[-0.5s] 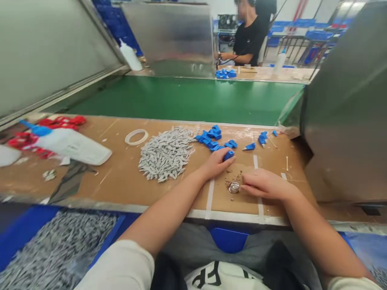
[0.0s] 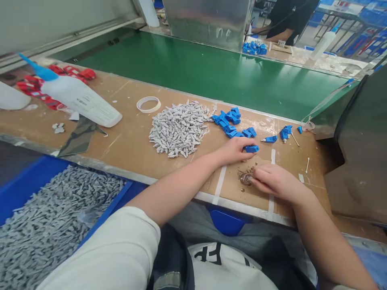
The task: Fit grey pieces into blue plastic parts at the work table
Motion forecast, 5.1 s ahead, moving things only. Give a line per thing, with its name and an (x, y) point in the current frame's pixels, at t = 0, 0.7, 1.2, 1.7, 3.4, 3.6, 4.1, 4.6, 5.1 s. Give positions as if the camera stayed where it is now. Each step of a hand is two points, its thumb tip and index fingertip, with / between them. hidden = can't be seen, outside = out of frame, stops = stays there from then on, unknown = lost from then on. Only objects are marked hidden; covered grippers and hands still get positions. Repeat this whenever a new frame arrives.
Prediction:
blue plastic part: (252, 149) (252, 151) (250, 151) (252, 151) hidden hidden (280, 142) stops
blue plastic part: hidden hidden hidden hidden (219, 115) (235, 127) (248, 145) (254, 146) (252, 147)
small grey piece: (250, 178) (265, 150) (260, 151) (261, 150) hidden hidden hidden hidden hidden
small grey piece: hidden hidden hidden hidden hidden (250, 129) (263, 162) (247, 178) (256, 168)
left hand: (255, 154)/(255, 153) (255, 156)/(251, 156) (253, 155)/(249, 156) (256, 155)/(253, 147) (224, 113)/(224, 108) (241, 128)/(240, 122) (256, 148)/(257, 145) (258, 150)/(263, 143) (254, 150)/(261, 147)
right hand: (252, 180)/(260, 186) (269, 149)/(272, 159) (260, 151)/(263, 160) (262, 150)/(264, 160) unknown

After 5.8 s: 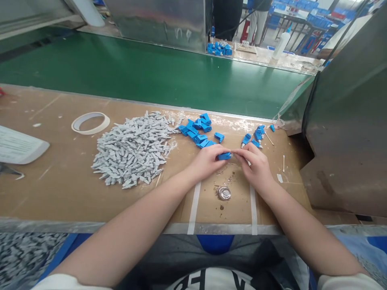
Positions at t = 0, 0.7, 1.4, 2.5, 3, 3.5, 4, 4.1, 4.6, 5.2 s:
blue plastic part: (224, 156) (224, 162) (244, 150) hidden hidden hidden (246, 151) stops
blue plastic part: hidden hidden hidden (206, 173) (210, 157) (214, 145) (225, 157) (226, 157) (227, 158) (227, 160)
small grey piece: (232, 152) (225, 163) hidden hidden hidden hidden hidden hidden hidden hidden
small grey piece: hidden hidden hidden hidden (246, 143) (240, 168) (226, 194) (227, 195) (236, 183) (237, 159)
left hand: (225, 159)/(233, 155) (219, 152)/(222, 157) (223, 149)/(224, 136) (210, 174)/(215, 166) unknown
right hand: (237, 155)/(229, 153) (227, 161)/(232, 174) (251, 152)/(253, 160) (167, 124)/(167, 123) (237, 158)/(237, 140) (244, 183)/(235, 168) (233, 199)/(225, 198) (231, 198)/(224, 199) (239, 183)/(234, 182) (240, 160)/(238, 158)

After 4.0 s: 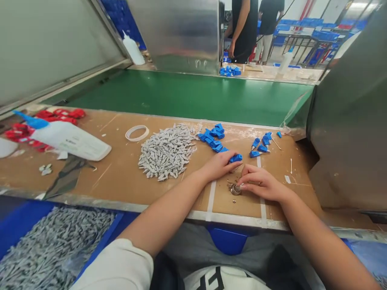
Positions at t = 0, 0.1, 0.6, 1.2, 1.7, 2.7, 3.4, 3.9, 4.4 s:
blue plastic part: (236, 158) (237, 158) (238, 159) (238, 161) (237, 161) (240, 164) (235, 159) (235, 163) (236, 163)
small grey piece: (238, 186) (238, 187) (245, 177) (246, 159) (247, 160) (244, 164) (241, 160) hidden hidden
left hand: (243, 163)/(239, 162) (242, 164)/(240, 161) (242, 164)/(242, 160) (242, 165)/(243, 162) (240, 165)/(242, 162) (239, 160)/(235, 166) (237, 160)/(233, 162) (236, 158)/(230, 165) (238, 158)/(231, 164)
right hand: (243, 190)/(237, 190) (241, 189)/(236, 191) (248, 177)/(243, 177) (249, 159)/(247, 159) (250, 160)/(246, 160) (244, 163)/(250, 171) (245, 159)/(247, 169) (239, 165)/(241, 172) (240, 164)/(241, 171)

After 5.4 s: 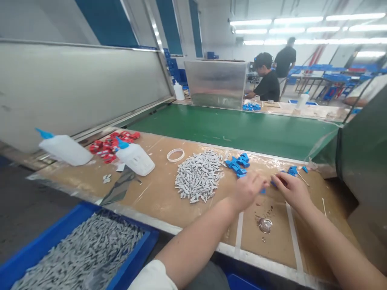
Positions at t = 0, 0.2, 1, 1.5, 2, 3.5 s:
blue plastic part: (263, 190) (268, 207) (263, 210) (257, 172) (247, 172) (259, 190)
small grey piece: hidden hidden (274, 162) (274, 218) (267, 222) (269, 188)
left hand: (265, 186)/(264, 185) (275, 203)/(275, 199) (262, 216)/(264, 210) (259, 174)/(256, 173) (255, 169)/(250, 171) (267, 196)/(256, 194)
right hand: (271, 177)/(274, 184) (234, 171)/(233, 171) (274, 161)/(273, 160) (280, 222)/(274, 220) (276, 225)/(267, 224) (273, 188)/(270, 189)

